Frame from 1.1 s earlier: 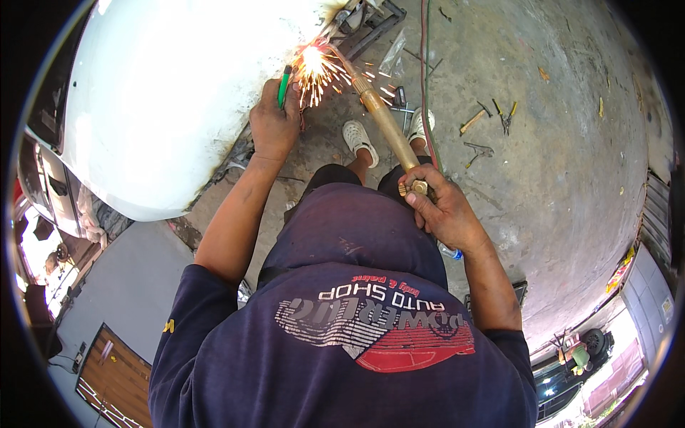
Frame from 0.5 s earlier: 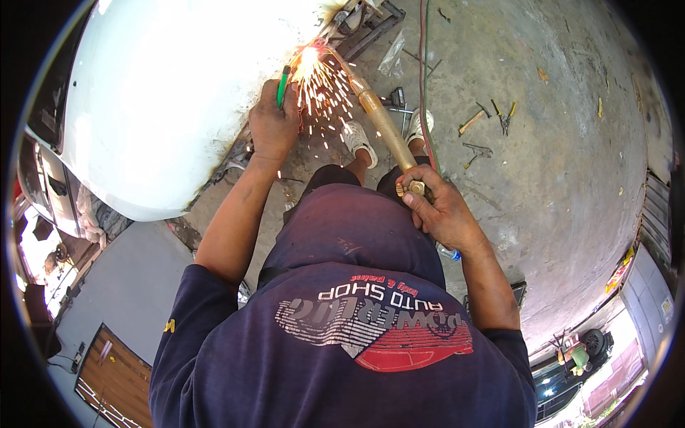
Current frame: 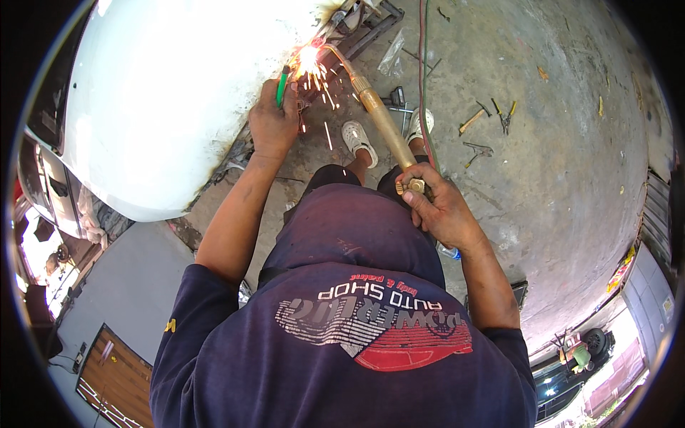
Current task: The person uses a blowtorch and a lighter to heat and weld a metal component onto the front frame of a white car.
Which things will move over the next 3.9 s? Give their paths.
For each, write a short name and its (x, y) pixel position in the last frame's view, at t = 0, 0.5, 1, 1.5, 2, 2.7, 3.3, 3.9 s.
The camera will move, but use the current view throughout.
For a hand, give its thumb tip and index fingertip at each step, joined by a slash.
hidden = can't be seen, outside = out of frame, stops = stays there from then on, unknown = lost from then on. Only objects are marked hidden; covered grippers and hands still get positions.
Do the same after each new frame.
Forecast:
brass blowtorch: (384, 123) (385, 124) (384, 123) (384, 124) (384, 124) (417, 118) (512, 193) (486, 133)
green lighter: (283, 88) (283, 86) (284, 87) (284, 86) (284, 85) (268, 100) (277, 154) (302, 188)
left hand: (292, 85)/(285, 85) (293, 84)/(285, 84) (294, 85)/(286, 86) (293, 85)/(286, 86) (295, 84)/(286, 86) (280, 98)/(274, 102) (285, 155)/(277, 156) (305, 191)/(296, 193)
right hand: (402, 195)/(402, 183) (401, 195)/(403, 184) (401, 195)/(402, 184) (401, 195)/(401, 185) (402, 195)/(401, 184) (433, 206)/(434, 174) (505, 199)/(500, 203) (483, 149)/(485, 148)

